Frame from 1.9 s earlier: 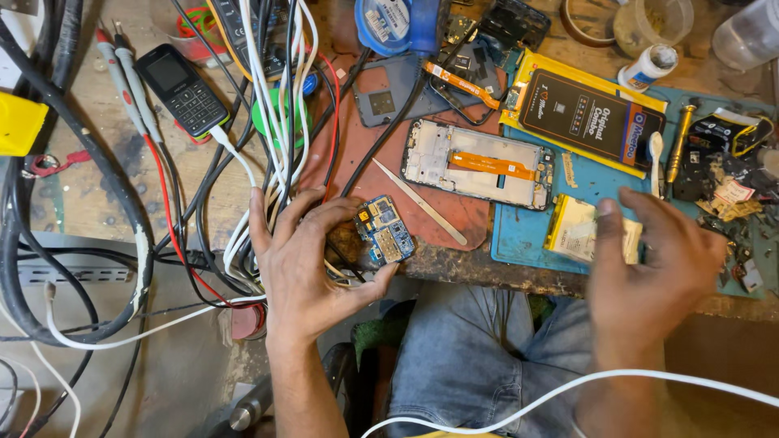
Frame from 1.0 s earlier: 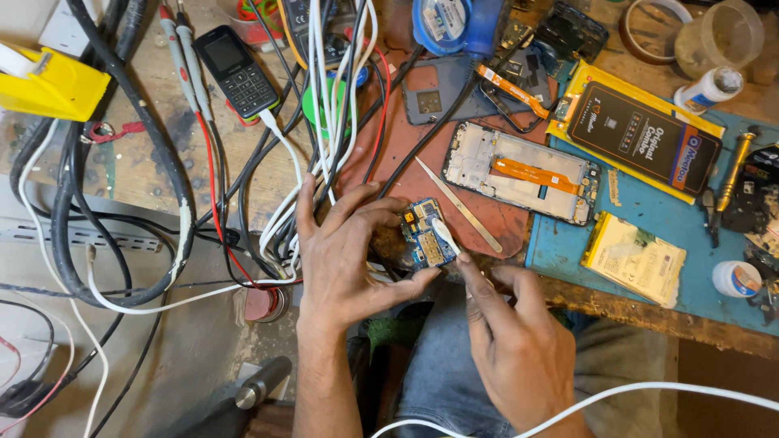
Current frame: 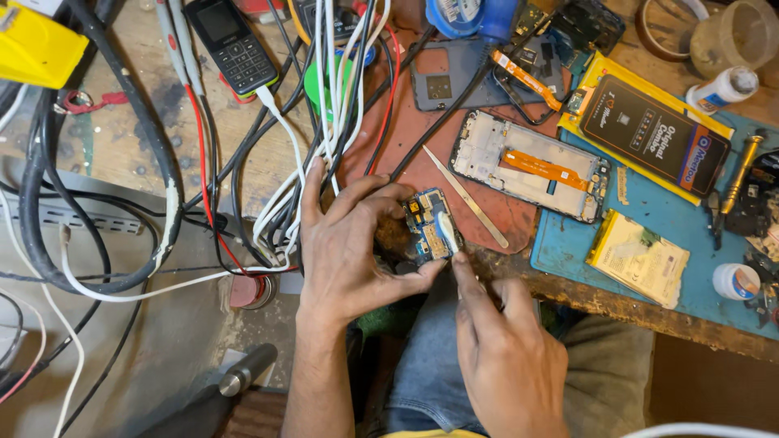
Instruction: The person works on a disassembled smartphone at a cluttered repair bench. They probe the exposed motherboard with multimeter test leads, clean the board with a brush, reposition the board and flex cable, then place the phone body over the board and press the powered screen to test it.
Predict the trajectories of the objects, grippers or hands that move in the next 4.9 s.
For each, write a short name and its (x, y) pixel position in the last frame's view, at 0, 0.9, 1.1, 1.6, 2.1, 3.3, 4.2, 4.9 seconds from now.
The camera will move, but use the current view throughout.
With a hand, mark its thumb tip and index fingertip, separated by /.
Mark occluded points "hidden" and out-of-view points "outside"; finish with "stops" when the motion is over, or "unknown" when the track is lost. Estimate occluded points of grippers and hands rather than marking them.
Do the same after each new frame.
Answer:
small blue phone motherboard: (432, 226) (429, 225) (432, 225) (434, 224) (436, 226) (463, 230) (465, 244) (468, 260)
white toothbrush: (456, 249) (458, 226) (460, 226) (450, 241) (457, 242) (512, 238) outside outside
left hand: (437, 257)/(396, 204) (436, 257)/(392, 209) (438, 256)/(394, 205) (442, 257)/(399, 210) (443, 256)/(402, 212) (462, 260)/(425, 217) (462, 275)/(418, 235) (459, 300)/(412, 239)
right hand: (456, 284)/(452, 234) (471, 281)/(467, 249) (465, 269)/(462, 232) (466, 287)/(463, 247) (468, 288)/(465, 247) (492, 280)/(498, 231) outside (480, 316)/(486, 287)

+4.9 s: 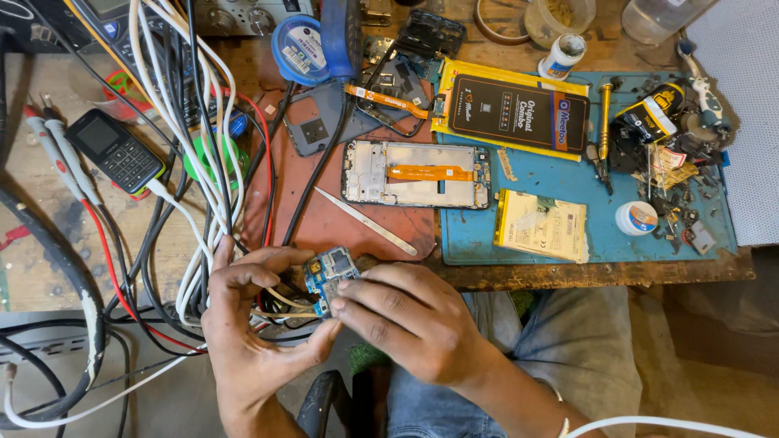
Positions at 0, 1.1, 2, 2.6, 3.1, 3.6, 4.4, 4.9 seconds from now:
small blue phone motherboard: (331, 277) (347, 237) (349, 235) (349, 235) (350, 236) (345, 239) (327, 251) (324, 254)
left hand: (342, 316)/(271, 276) (352, 273)/(308, 222) (345, 268)/(311, 221) (347, 270)/(311, 221) (349, 269)/(307, 225) (363, 274)/(302, 246) (357, 280)/(294, 212) (344, 288)/(287, 217)
right hand: (357, 326)/(341, 299) (382, 230)/(378, 205) (383, 237)/(379, 209) (385, 235)/(384, 209) (387, 234)/(385, 208) (383, 231)/(375, 208) (382, 77)/(399, 50) unknown

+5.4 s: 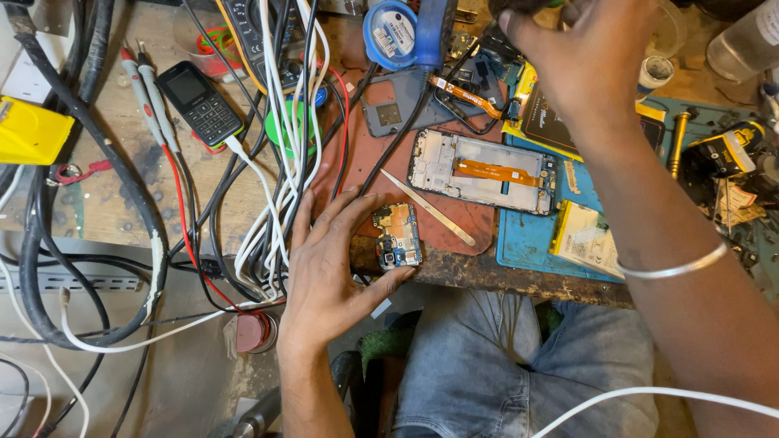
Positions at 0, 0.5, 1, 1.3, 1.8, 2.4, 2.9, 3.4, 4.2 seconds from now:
dark bottle with green label: (521, 7) (476, 215) (462, 219) (469, 212) (582, 8) hidden hidden hidden hidden
left hand: (409, 271)/(371, 194) (411, 274)/(356, 187) (409, 274)/(351, 188) (408, 274)/(352, 187) (409, 275)/(354, 188) (407, 265)/(362, 181) (407, 267)/(363, 187) (413, 273)/(368, 191) (414, 271)/(373, 194)
right hand: (522, 43)/(558, 9) (496, 237)/(489, 193) (480, 241)/(457, 200) (488, 239)/(474, 191) (573, 57)/outside unknown

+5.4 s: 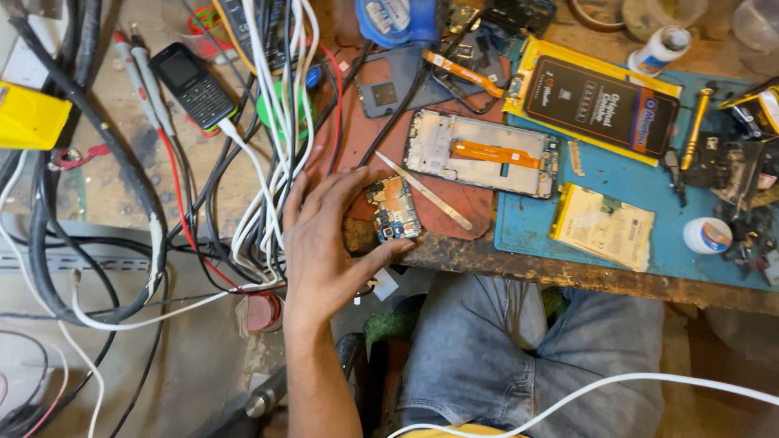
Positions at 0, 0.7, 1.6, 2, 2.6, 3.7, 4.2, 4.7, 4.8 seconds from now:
small blue phone motherboard: (393, 209) (386, 196) (383, 199) (386, 202) (381, 200) (374, 206) (373, 204) (363, 204) (362, 209)
white toothbrush: hidden (429, 248) (421, 233) (417, 220) (425, 240) (408, 231) (394, 198) (433, 257) (531, 283)
left hand: (410, 245)/(363, 170) (405, 232)/(360, 162) (402, 233)/(353, 158) (404, 235)/(355, 159) (401, 235)/(340, 148) (394, 238)/(335, 153) (392, 236)/(326, 150) (390, 239)/(305, 144) (386, 247)/(302, 148)

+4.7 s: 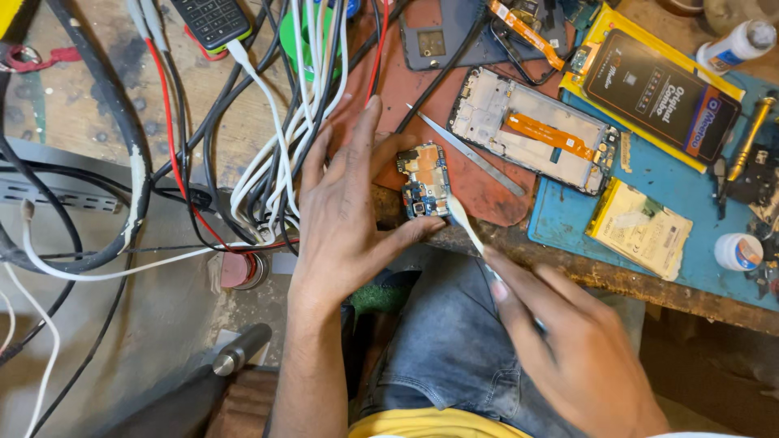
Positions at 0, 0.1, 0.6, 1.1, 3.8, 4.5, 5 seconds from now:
small blue phone motherboard: (425, 181) (425, 186) (428, 208) (450, 187) (439, 189) (441, 189) (441, 181)
white toothbrush: (482, 249) (580, 288) (746, 192) stops
grey multimeter probe with red lead: (136, 17) (136, 17) (136, 17) (136, 17) (136, 17) (136, 17) outside
grey multimeter probe with black lead: (155, 23) (155, 23) (155, 23) (155, 23) (155, 23) (155, 23) outside
left hand: (444, 224)/(372, 98) (438, 232)/(369, 102) (429, 270)/(369, 139) (421, 249)/(401, 157) outside (134, 77)/(96, 67) outside/(98, 6)
right hand: (510, 302)/(502, 263) (601, 319)/(599, 282) (651, 212)/(649, 199) (483, 186)/(484, 166) (471, 200)/(490, 190) (486, 207)/(499, 190) (493, 214)/(498, 197)

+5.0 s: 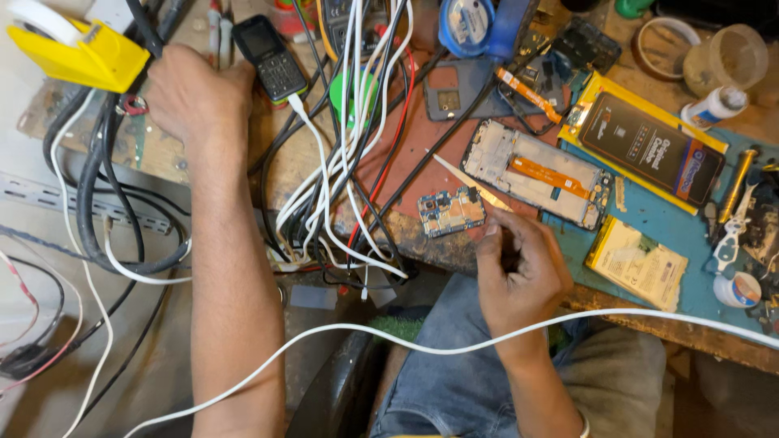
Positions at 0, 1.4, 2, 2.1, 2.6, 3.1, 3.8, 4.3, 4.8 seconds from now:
grey multimeter probe with red lead: (213, 39) (470, 282) (494, 253) (461, 274) (368, 228) (373, 226) (383, 223) (385, 228) (383, 238)
grey multimeter probe with black lead: (226, 41) (524, 257) (578, 252) (553, 261) (561, 242) (527, 233) (539, 259) (542, 264) (540, 270)
left hand: (240, 60)/(195, 64) (453, 315)/(498, 306) (485, 352)/(486, 318) (479, 294)/(455, 250) (394, 221)/(384, 204) (405, 220)/(391, 205) (412, 213)/(397, 198) (411, 217)/(398, 204) (409, 224)/(398, 212)
right hand: (493, 228)/(497, 213) (480, 277)/(503, 268) (511, 223)/(558, 230) (491, 238)/(535, 242) (494, 232)/(536, 230) (482, 224)/(510, 206) (489, 229)/(502, 213) (489, 235)/(500, 218) (487, 243)/(501, 226)

